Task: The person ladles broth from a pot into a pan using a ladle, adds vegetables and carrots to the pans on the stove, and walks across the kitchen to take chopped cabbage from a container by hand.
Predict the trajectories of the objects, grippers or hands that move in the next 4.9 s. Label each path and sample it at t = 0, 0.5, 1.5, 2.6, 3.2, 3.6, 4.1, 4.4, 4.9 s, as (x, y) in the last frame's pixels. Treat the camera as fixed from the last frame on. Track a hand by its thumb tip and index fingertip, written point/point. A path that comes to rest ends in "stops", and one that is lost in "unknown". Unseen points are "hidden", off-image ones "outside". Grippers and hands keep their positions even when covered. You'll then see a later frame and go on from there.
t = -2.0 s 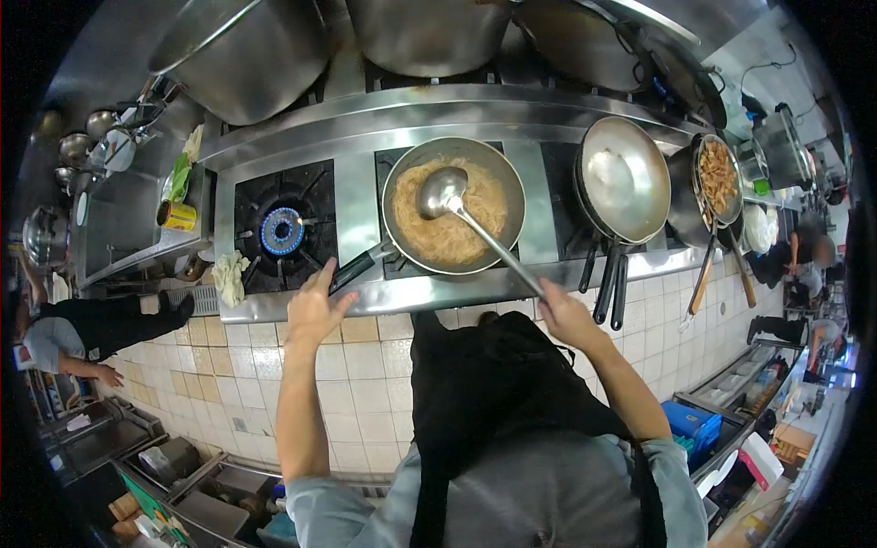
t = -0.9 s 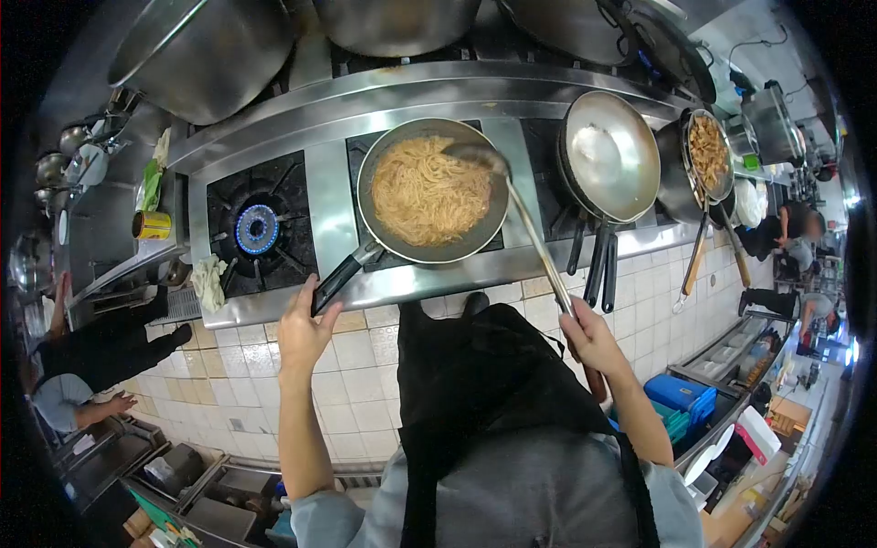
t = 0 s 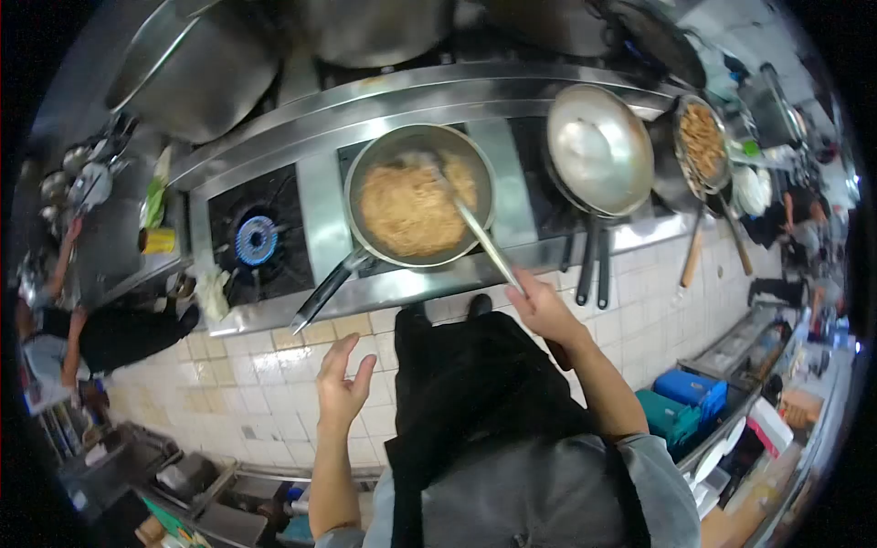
long steel ladle with wooden handle: (469, 219) (604, 204) (739, 290) (725, 275) (723, 279) (723, 287) (737, 278) (743, 265) (774, 267)
left hand: (368, 355)/(352, 335) (579, 274)/(572, 265) (621, 193)/(628, 184) (627, 169)/(636, 169) (644, 210)/(635, 190) (644, 192)/(640, 187) (622, 274)/(623, 241) (578, 271)/(564, 256) (598, 270)/(588, 264)
right hand: (510, 290)/(510, 269) (616, 343)/(603, 317) (689, 391)/(683, 373) (682, 342)/(675, 333) (678, 352)/(672, 341) (676, 355)/(671, 346) (688, 350)/(683, 340) (686, 349)/(684, 337) (696, 377)/(695, 357)

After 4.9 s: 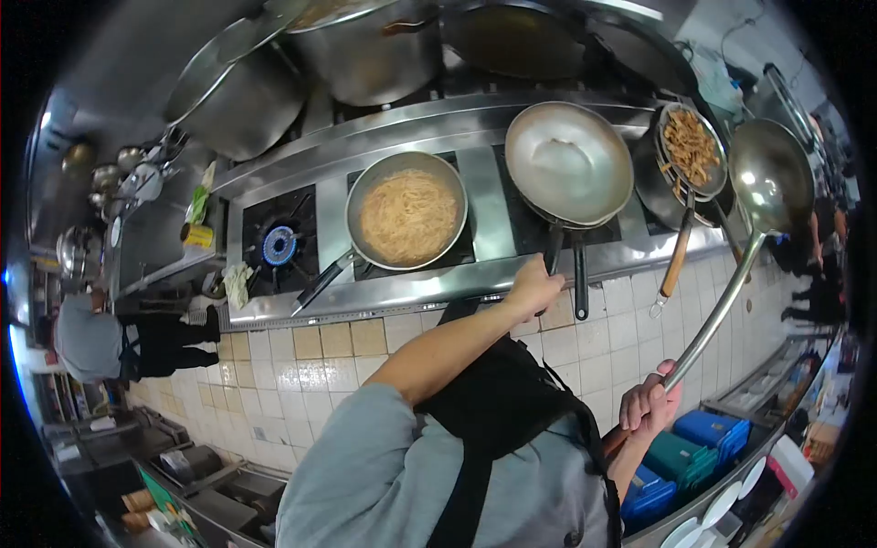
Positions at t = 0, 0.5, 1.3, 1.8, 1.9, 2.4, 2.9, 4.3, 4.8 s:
long steel ladle with wooden handle: (751, 249) (677, 207) (204, 155) (199, 122) (177, 121) (133, 134) (136, 127) (99, 151) (102, 207)
silver frying pan with black handle: (569, 163) (470, 93) (250, 245) (258, 240) (258, 240) (258, 240) (258, 240) (201, 210) (191, 215)
crumpled pale cloth: (237, 284) (237, 284) (237, 284) (235, 285) (238, 283) (173, 256) (186, 251) stops
left hand: (560, 275)/(551, 270) (405, 296)/(399, 283) (235, 323)/(236, 326) (223, 295)/(213, 279) (229, 285)/(221, 267) (163, 260)/(157, 254) (216, 307)/(229, 307) (172, 306)/(176, 305) (162, 310)/(165, 308)
right hand: (661, 384)/(662, 362) (591, 408)/(577, 370) (214, 280)/(235, 249) (209, 235)/(226, 208) (181, 227)/(199, 197) (124, 198)/(145, 160) (135, 148)/(146, 140) (92, 143)/(101, 147) (82, 225)/(102, 223)

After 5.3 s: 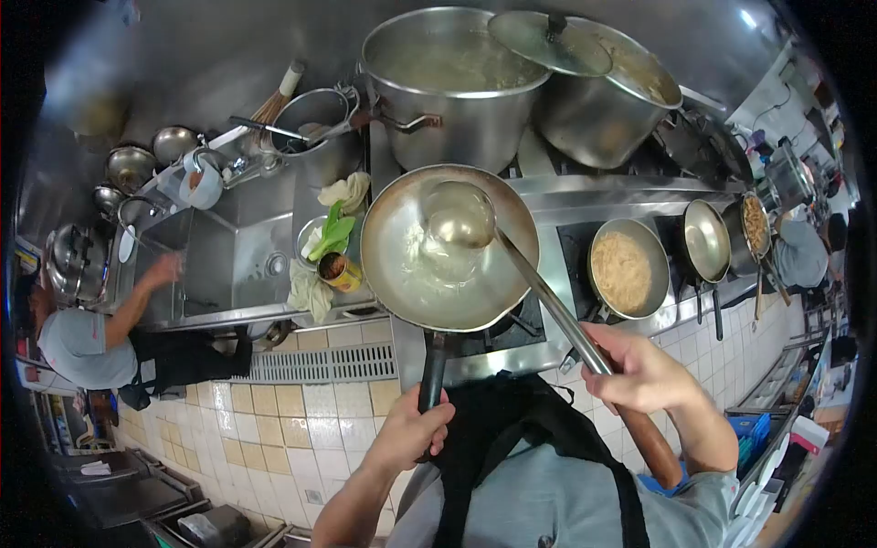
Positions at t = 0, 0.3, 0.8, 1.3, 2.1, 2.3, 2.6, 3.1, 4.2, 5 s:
long steel ladle with wooden handle: (541, 290) (579, 148) (482, 80) (488, 75) (643, 148) (632, 230) (582, 285) (554, 111) (537, 69) (620, 219)
silver frying pan with black handle: (449, 248) (447, 241) (434, 243) (435, 237) (469, 241) (473, 246) (469, 243) (455, 239) (448, 236) (465, 233)
left hand: (453, 406)/(445, 400) (447, 396)/(438, 390) (433, 388)/(424, 382) (433, 386)/(426, 381) (464, 397)/(455, 391) (471, 403)/(461, 395) (471, 398)/(462, 391) (457, 390)/(449, 383) (453, 391)/(445, 384) (472, 392)/(463, 384)
right hand: (592, 389)/(563, 347) (651, 318)/(627, 232) (507, 101)/(508, 110) (501, 59)/(505, 72) (748, 194)/(652, 175) (736, 287)/(649, 270) (626, 372)/(601, 330) (616, 202)/(581, 152) (575, 51)/(565, 66) (691, 312)/(648, 267)

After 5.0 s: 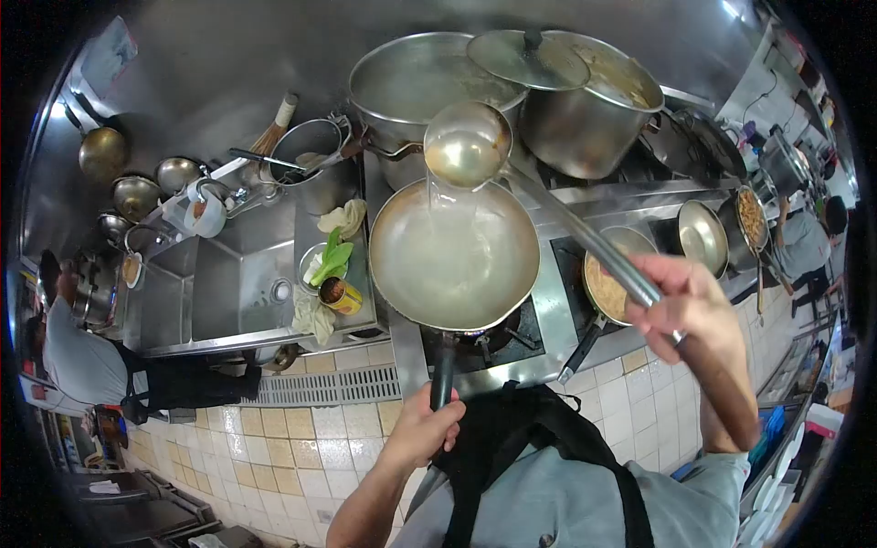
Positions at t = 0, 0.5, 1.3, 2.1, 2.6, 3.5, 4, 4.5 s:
long steel ladle with wooden handle: (582, 230) (540, 142) (460, 104) (566, 134) (540, 184) (472, 113) (458, 110) (493, 96)
silver frying pan with black handle: (454, 253) (445, 251) (420, 252) (445, 250) (449, 245) (429, 257) (433, 254) (438, 260)
left hand: (464, 403)/(455, 396) (454, 396)/(446, 389) (429, 395)/(422, 392) (457, 401)/(448, 394) (460, 399)/(451, 397) (446, 402)/(439, 397) (444, 397)/(436, 391) (449, 400)/(442, 395)
right hand: (659, 313)/(616, 273) (589, 227)/(565, 173) (471, 89)/(467, 103) (655, 149)/(596, 156) (643, 332)/(624, 259) (490, 124)/(494, 137) (468, 91)/(473, 103) (526, 75)/(522, 88)

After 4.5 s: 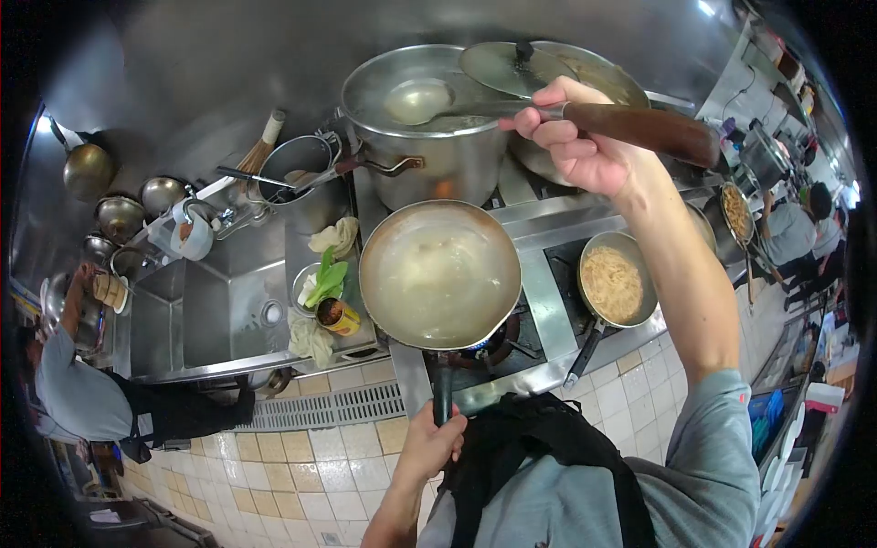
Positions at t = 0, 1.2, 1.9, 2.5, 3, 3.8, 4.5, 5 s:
long steel ladle with wooden handle: (510, 110) (553, 333) (566, 334) (584, 311) (677, 273) (656, 270) stops
silver frying pan with black handle: (440, 275) (468, 322) (474, 324) stops
left hand: (464, 416)/(456, 412) (485, 428)/(477, 425) (447, 422)/(440, 419) (470, 410)/(453, 391) (453, 427)/(446, 413) (431, 519)/(418, 512) (350, 430)/(337, 422) (255, 241)/(241, 225)
right hand: (543, 89)/(538, 101) (600, 364)/(578, 361) (601, 381)/(583, 355) (627, 381)/(621, 343) (683, 325)/(689, 298) (660, 310)/(664, 286) (660, 321)/(668, 298) (687, 345)/(689, 333)

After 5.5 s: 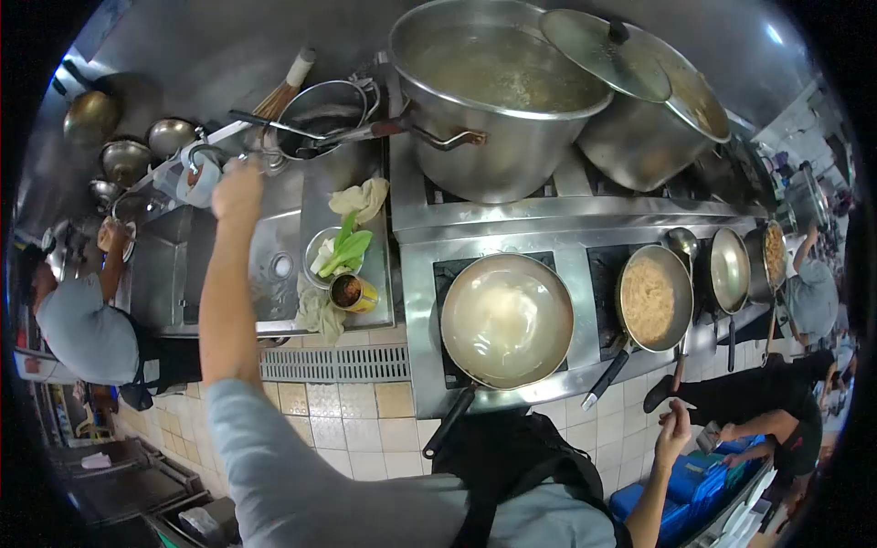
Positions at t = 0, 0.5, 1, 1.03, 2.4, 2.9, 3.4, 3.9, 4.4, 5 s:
round fine-mesh skimmer: (281, 140) (265, 111) (481, 310) (487, 315) (519, 345) (530, 317) (271, 81) (268, 171) hidden hidden
left hand: (248, 173)/(249, 159) (251, 383)/(241, 348) (428, 438)/(424, 405) (433, 438)/(429, 406) (474, 442)/(466, 418) (478, 441)/(480, 423) (232, 259)/(218, 206) (250, 183)/(233, 174) (317, 266)/(313, 264) (289, 267)/(286, 260)
right hand: (671, 410)/(673, 398) (670, 388)/(669, 378) (676, 400)/(674, 391) (676, 402)/(675, 393) (655, 412)/(654, 403) (655, 394)/(652, 385) (638, 396)/(636, 387) (635, 432)/(635, 421) (631, 433)/(631, 421) (627, 433)/(625, 423)

